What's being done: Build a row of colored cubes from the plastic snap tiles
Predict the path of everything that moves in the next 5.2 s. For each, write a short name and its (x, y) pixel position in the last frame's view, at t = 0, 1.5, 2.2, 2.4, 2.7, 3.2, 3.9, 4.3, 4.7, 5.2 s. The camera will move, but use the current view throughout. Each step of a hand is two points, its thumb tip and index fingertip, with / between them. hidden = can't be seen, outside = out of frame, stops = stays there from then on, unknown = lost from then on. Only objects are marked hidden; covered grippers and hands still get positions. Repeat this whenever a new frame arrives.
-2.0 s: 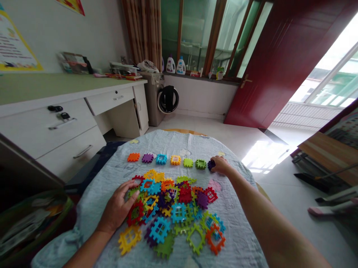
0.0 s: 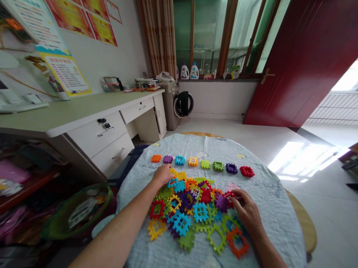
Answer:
yellow snap tile: (173, 173) (173, 169) (179, 193) (179, 197) (177, 197) (180, 197) (180, 197) (181, 196) (181, 192) (193, 161)
left hand: (172, 176)/(172, 169) (172, 175)/(174, 169) (176, 198)/(185, 191) (176, 201)/(184, 191) (178, 191)/(183, 187) (179, 209)/(184, 188) (176, 208)/(180, 195) (176, 209)/(182, 194) (179, 202)/(183, 189) (192, 167)/(192, 159)

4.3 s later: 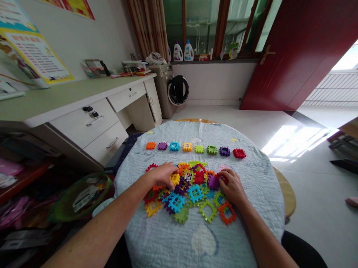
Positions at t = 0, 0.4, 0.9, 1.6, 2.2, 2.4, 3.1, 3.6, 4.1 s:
yellow snap tile: (175, 179) (175, 174) (187, 146) stops
left hand: (171, 190)/(177, 176) (173, 183)/(177, 172) (186, 152)/(186, 144) (186, 153)/(188, 145) (187, 152)/(189, 145) (187, 152)/(189, 145) (168, 166)/(167, 158) (161, 183)/(161, 172) (162, 178)/(162, 169)

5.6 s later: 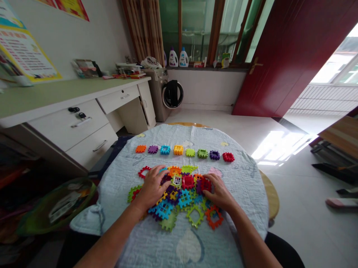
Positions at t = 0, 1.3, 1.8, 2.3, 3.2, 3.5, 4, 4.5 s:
red window snap tile: (205, 183) (190, 181) (188, 181) (187, 180) (198, 177) (228, 155) stops
left hand: (168, 180)/(169, 173) (142, 181)/(141, 176) stops
right hand: (205, 191)/(202, 178) (188, 190)/(183, 175) (190, 187)/(182, 177) (188, 187)/(180, 175) (200, 182)/(197, 173) (230, 162)/(226, 154) (230, 160)/(228, 152) (230, 161)/(227, 148)

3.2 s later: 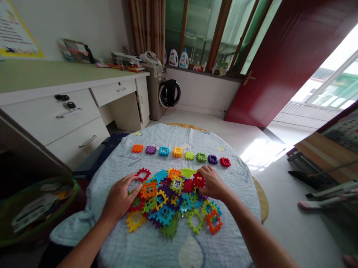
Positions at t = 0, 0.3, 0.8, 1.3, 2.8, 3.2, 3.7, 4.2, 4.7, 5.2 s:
red window snap tile: (199, 181) (226, 160) stops
orange window snap tile: (149, 190) (149, 190) (149, 190) (149, 190) (150, 196) (144, 182) (136, 176) (137, 178) stops
left hand: (141, 185)/(139, 179) (141, 185)/(139, 179) (140, 185)/(138, 179) (140, 186)/(138, 179) (156, 206)/(156, 182) (150, 187)/(150, 176) (141, 176)/(140, 165) (149, 180)/(152, 175) (171, 183)/(177, 170) (182, 178)/(184, 178)
right hand: (202, 187)/(198, 177) (228, 167)/(225, 159) (227, 166)/(225, 157) (227, 166)/(224, 153) (219, 189)/(218, 183) stops

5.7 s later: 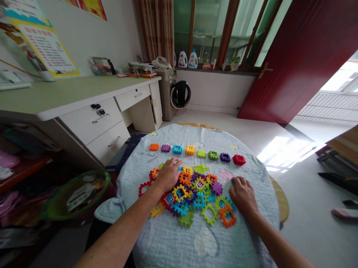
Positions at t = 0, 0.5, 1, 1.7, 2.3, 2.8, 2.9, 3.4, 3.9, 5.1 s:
orange window snap tile: (154, 174) (156, 173) (152, 167) (188, 177) (188, 176) (188, 175) (188, 175) (188, 175) (183, 169) hidden
left hand: (178, 172)/(182, 163) (153, 178)/(159, 167) (153, 173)/(153, 165) (185, 182)/(188, 175) (186, 181)/(186, 175) (187, 180)/(185, 173) (188, 180)/(185, 173) (186, 181)/(186, 174) (181, 176)/(181, 167) unknown

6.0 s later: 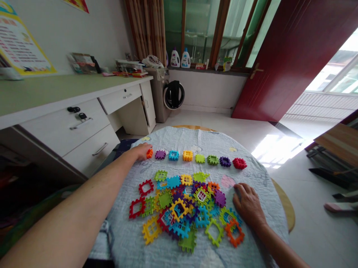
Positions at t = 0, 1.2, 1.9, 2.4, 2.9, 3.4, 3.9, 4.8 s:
solid green snap tile: (165, 199) (165, 199) (168, 193) (167, 196) (162, 197) (163, 177) (166, 177) (191, 186)
left hand: (144, 159)/(151, 150) (160, 181)/(166, 173) (167, 197)/(171, 190) (162, 206)/(173, 189) (161, 206)/(165, 191) (159, 183)/(168, 170) (157, 184)/(166, 176) (177, 190)/(184, 172)

